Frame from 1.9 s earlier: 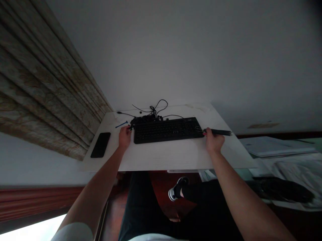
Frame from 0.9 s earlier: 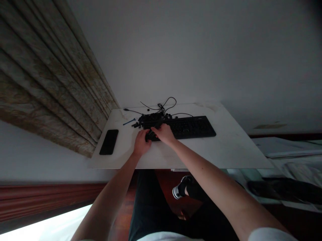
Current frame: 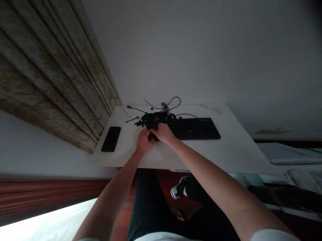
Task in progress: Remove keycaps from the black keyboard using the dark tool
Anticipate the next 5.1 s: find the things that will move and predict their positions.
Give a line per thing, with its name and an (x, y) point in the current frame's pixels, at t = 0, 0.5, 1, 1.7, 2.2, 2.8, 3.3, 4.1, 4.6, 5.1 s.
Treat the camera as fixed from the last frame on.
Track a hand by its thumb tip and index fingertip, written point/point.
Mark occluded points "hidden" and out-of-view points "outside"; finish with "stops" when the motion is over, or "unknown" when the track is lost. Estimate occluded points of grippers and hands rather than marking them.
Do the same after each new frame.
dark keycap puller tool: (155, 125) (157, 125) (157, 126) (158, 125) (158, 126) (158, 126) (167, 122) (239, 138) (237, 136) (221, 131)
left hand: (151, 139)/(153, 136) (152, 138)/(154, 135) (153, 138)/(154, 133) (154, 137)/(155, 137) (155, 137)/(156, 137) (154, 137)/(156, 135) (153, 135)/(154, 132) (142, 132)/(143, 125) (150, 133)/(152, 128) (152, 138)/(155, 133)
right hand: (151, 130)/(154, 131) (154, 130)/(154, 132) (153, 132)/(151, 132) (153, 130)/(152, 132) (154, 130)/(152, 132) (153, 128)/(152, 131) (160, 126)/(160, 127) (228, 132)/(225, 134) (225, 130)/(223, 134) (209, 126)/(208, 130)

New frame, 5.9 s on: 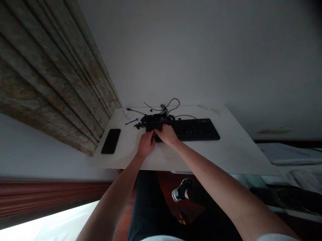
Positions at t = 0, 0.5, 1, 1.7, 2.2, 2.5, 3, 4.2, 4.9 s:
left hand: (153, 139)/(156, 132) (155, 140)/(157, 137) (156, 139)/(159, 137) (152, 139)/(153, 132) (152, 140)/(154, 136) stops

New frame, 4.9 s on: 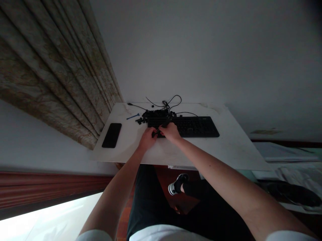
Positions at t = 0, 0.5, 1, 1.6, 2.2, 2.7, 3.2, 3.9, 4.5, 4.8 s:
dark keycap puller tool: (165, 124) (168, 125) (164, 124) (163, 121) (198, 121) (236, 135) (238, 135) (241, 134) (170, 123) (167, 123)
left hand: (155, 136)/(157, 133) (155, 136)/(158, 134) (157, 135)/(160, 134) (157, 134)/(160, 133) (151, 130)/(152, 128) (146, 128)/(147, 125) (144, 124)/(145, 120) (156, 134)/(160, 130) (157, 136)/(160, 128) (158, 135)/(161, 131)
right hand: (159, 128)/(159, 129) (159, 128)/(158, 129) (159, 127)/(159, 132) (158, 125)/(158, 129) (188, 121)/(188, 122) (224, 130)/(224, 132) (225, 130)/(223, 132) (227, 129)/(226, 131) (164, 126)/(166, 132) (161, 127)/(164, 132)

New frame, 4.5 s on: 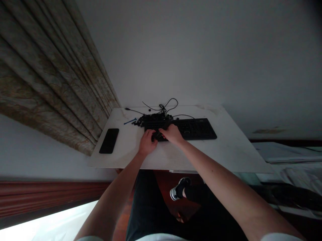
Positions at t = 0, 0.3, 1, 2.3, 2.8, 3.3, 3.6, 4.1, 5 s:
dark keycap puller tool: (166, 127) (162, 127) (161, 127) (164, 127) (163, 128) (160, 124) (184, 122) (238, 136) (236, 136)
left hand: (154, 140)/(156, 132) (155, 139)/(158, 135) (155, 139)/(157, 135) (157, 139)/(159, 138) (157, 138)/(159, 139) (155, 137)/(157, 136) (154, 136)/(157, 134) (158, 137)/(159, 136) (143, 124)/(144, 122)
right hand: (160, 130)/(162, 135) (157, 131)/(160, 135) (158, 132)/(158, 136) (158, 132)/(157, 133) (158, 132)/(157, 136) (156, 130)/(155, 131) (174, 125)/(174, 125) (225, 132)/(223, 134) (224, 131)/(221, 135)

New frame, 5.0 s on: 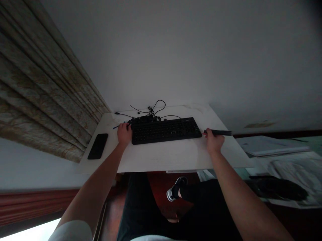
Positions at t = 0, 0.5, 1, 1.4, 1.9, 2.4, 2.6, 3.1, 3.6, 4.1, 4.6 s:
dark keycap puller tool: (218, 133) (205, 131) (190, 128) (183, 130) (174, 131) (169, 128) (167, 128) (165, 128) (168, 127) (165, 128) (164, 129)
left hand: (130, 127)/(131, 126) (152, 141)/(154, 138) (153, 141)/(154, 139) (153, 141)/(154, 139) (153, 141)/(155, 139) (154, 140)/(155, 137) (153, 140)/(155, 137) (153, 140)/(155, 138) (154, 140)/(156, 136) (158, 139)/(158, 137) (158, 139)/(158, 136)

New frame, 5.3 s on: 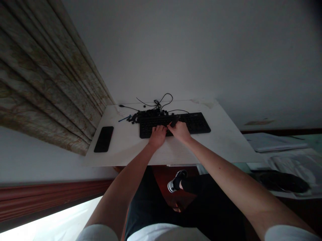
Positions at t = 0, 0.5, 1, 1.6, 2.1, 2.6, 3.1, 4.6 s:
dark keycap puller tool: (174, 123) (174, 124) (175, 123) (175, 124) (172, 123) (173, 121) (172, 123) (182, 117)
left hand: (165, 132)/(166, 130) (165, 132)/(166, 130) (163, 134)/(164, 130) (161, 133)/(160, 132) (163, 134)/(162, 131) (162, 134)/(163, 131) (157, 134)/(158, 132) (155, 128)/(156, 126)
right hand: (168, 126)/(167, 127) (168, 126)/(167, 127) (168, 126)/(168, 127) (168, 126)/(168, 127) (167, 125)/(166, 126) (167, 125)/(167, 126) (166, 126)/(167, 127) (172, 118)/(173, 120)

